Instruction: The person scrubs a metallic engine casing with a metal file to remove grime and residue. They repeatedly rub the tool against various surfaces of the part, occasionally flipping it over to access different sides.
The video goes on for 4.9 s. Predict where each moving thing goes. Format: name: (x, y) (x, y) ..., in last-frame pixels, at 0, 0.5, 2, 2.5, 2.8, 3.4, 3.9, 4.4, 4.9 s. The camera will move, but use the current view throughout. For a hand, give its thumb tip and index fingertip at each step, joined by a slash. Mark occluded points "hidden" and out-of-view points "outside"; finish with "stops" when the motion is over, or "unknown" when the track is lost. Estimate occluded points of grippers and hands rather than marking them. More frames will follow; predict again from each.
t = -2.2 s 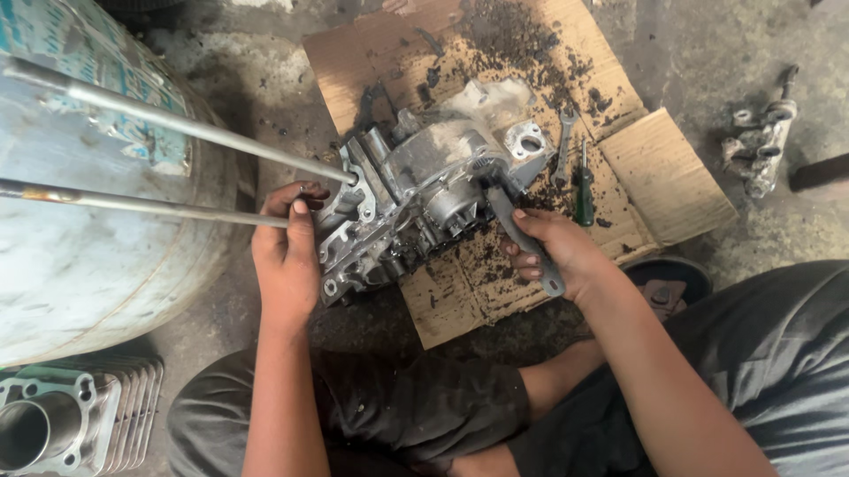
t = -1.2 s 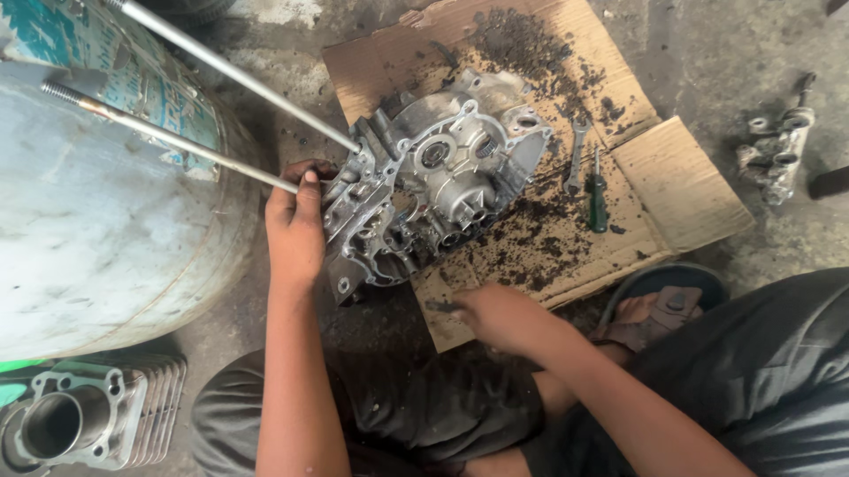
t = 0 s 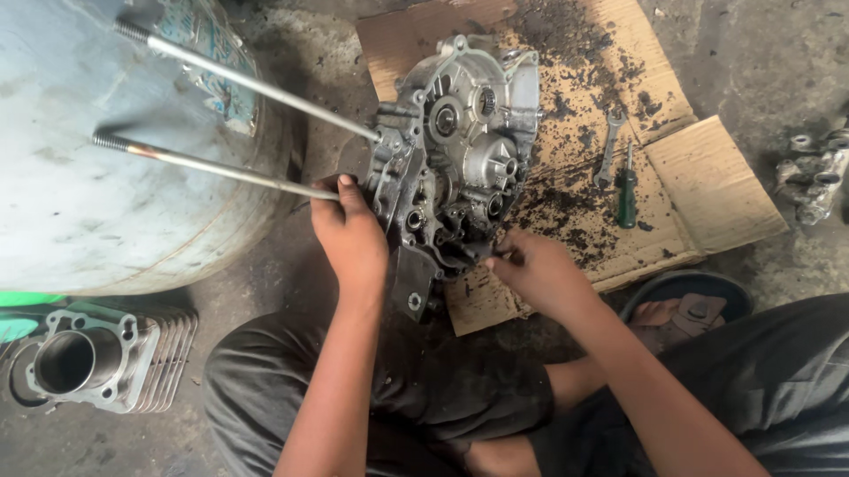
flat metal file: (496, 254) (493, 244) (528, 237) (541, 212) (521, 212) (527, 202) (516, 215) (524, 203) (557, 163)
right hand: (484, 263)/(501, 259) (501, 259)/(512, 254) (528, 249)/(544, 244) (545, 227)/(547, 200) (537, 232)/(532, 220) (530, 215)/(534, 200) (516, 231)/(514, 228) (530, 217)/(532, 203) (546, 181)/(572, 162)

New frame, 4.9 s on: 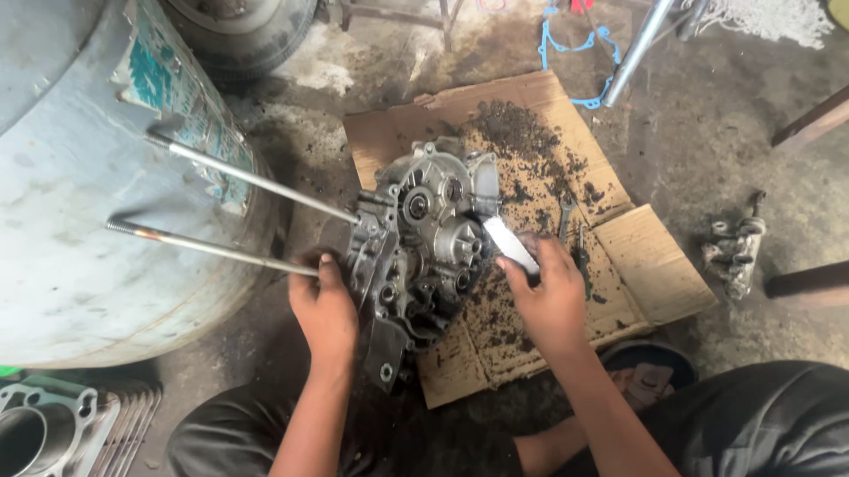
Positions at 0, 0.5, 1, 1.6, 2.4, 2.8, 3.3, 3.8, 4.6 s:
flat metal file: (512, 246) (517, 243) (518, 279) (519, 269) (520, 278) (503, 280) (508, 278) (504, 278) (468, 268)
left hand: (327, 258)/(329, 252) (341, 265)/(251, 252) (474, 301)/(459, 263) (507, 314)/(515, 331) (494, 308)/(480, 318) (478, 310)/(467, 315) (487, 303)/(471, 313) (488, 309)/(479, 314) (462, 300)/(464, 318)
right hand: (503, 261)/(525, 245) (508, 256)/(519, 244) (515, 261)/(518, 251) (574, 249)/(567, 237) (635, 183)/(632, 176) (652, 185)/(665, 140) (668, 279)/(640, 241) (682, 316)/(648, 282) (660, 290)/(696, 305)

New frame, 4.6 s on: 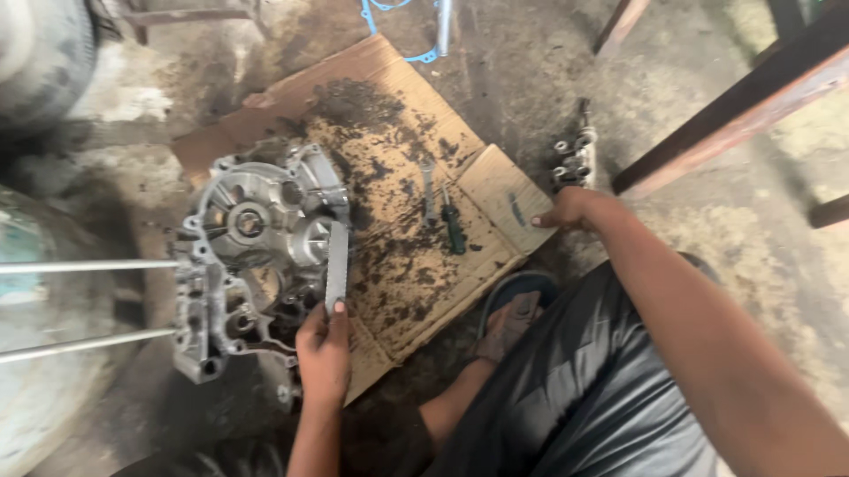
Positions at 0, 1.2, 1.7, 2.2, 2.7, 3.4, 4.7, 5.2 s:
metal engine casing with two long studs: (263, 262) (263, 262) (263, 262) (263, 262) (263, 262) (273, 258) (284, 259) (281, 256)
flat metal file: (336, 270) (355, 263) (358, 272) (399, 286) (352, 271) (254, 280) (262, 323) (257, 310)
left hand: (339, 304)/(350, 320) (358, 298)/(364, 303) (360, 307)/(357, 299) (389, 320)/(386, 315) (373, 326)/(381, 319) (110, 341)/(122, 328) (148, 316)/(133, 306) (151, 316)/(139, 305)
right hand: (529, 223)/(561, 224) (582, 117)/(531, 126) (567, 217)/(602, 217) (638, 229)/(662, 240) (324, 279)/(316, 283) (267, 288)/(274, 269) (258, 330)/(286, 326) (260, 311)/(282, 315)

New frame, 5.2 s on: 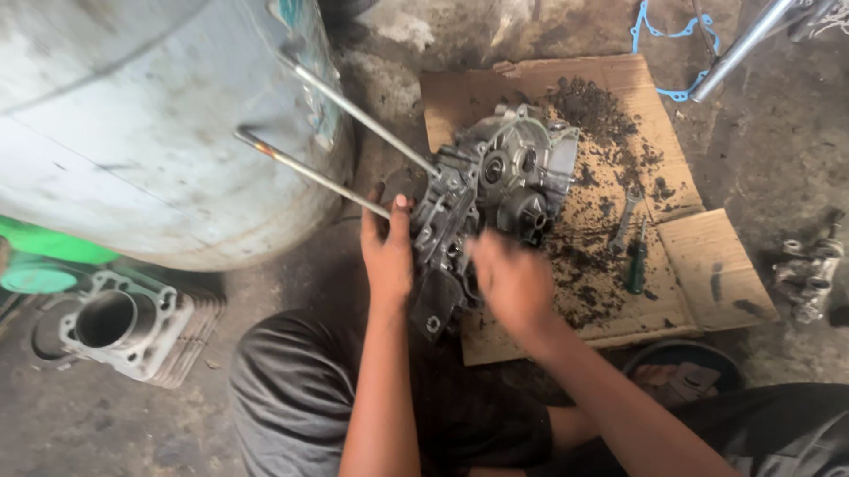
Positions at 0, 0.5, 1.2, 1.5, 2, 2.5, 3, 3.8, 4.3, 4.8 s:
flat metal file: (468, 241) (470, 228) (466, 231) (467, 235) (468, 242) (469, 223) (483, 221) (485, 207) (483, 213) (479, 219)
right hand: (471, 243)/(481, 257) (472, 231)/(486, 251) (479, 235)/(485, 236) (475, 235)/(491, 237) (469, 246)/(488, 248) (476, 231)/(490, 227) (490, 228)/(502, 228) (494, 212)/(499, 223) (488, 222)/(494, 213) (480, 226)/(478, 229)

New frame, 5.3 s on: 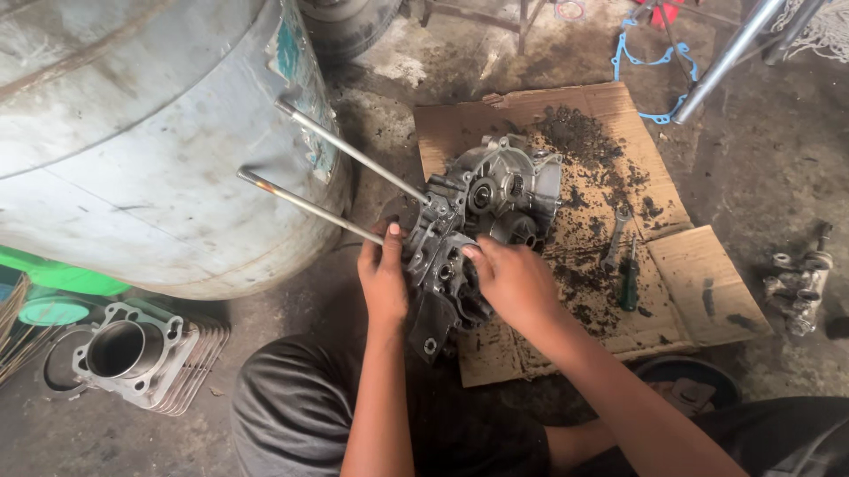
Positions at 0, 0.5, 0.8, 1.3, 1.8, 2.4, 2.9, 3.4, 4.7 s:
flat metal file: (466, 244) (484, 242) (479, 237) (474, 240) (477, 228) (467, 243) (462, 264) (483, 247) (451, 315)
left hand: (392, 227)/(396, 223) (391, 228)/(394, 222) (395, 228)/(395, 223) (395, 227)/(391, 219) (394, 229)/(390, 221) (395, 227)/(392, 220) (396, 227)/(394, 222) (394, 228)/(393, 223) (338, 247)/(378, 229)
right hand: (470, 253)/(479, 255) (484, 236)/(480, 259) (480, 238)/(475, 251) (485, 244)/(491, 239) (488, 240)/(495, 242) (475, 252)/(483, 259) (466, 268)/(479, 269) (490, 251)/(492, 252) (463, 332)/(463, 308)

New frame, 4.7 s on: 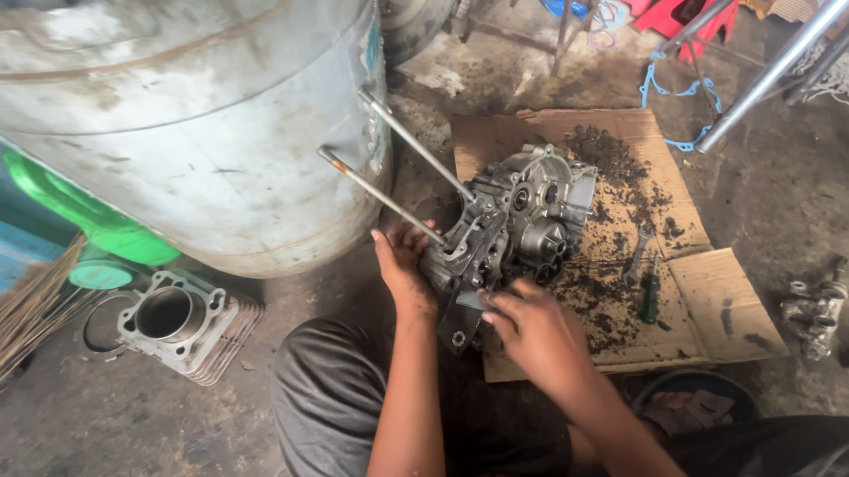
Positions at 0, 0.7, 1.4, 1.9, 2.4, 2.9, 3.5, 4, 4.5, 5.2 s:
flat metal file: (478, 303) (536, 245) (509, 241) (505, 242) (509, 235) (511, 234) (507, 243) (510, 241) (506, 235) (503, 233)
left hand: (374, 233)/(411, 221) (381, 227)/(406, 218) (401, 232)/(425, 223) (403, 225)/(432, 221) (411, 232)/(426, 225) (437, 238)/(436, 234) (434, 231)/(435, 229) stops
right hand: (488, 319)/(488, 299) (535, 257)/(545, 242) (509, 256)/(513, 242) (502, 249)/(506, 251) (506, 251)/(509, 245) (506, 249)/(510, 245) (505, 255)/(511, 244) (507, 251)/(516, 248) (502, 250)/(508, 238) (503, 247)/(510, 246)

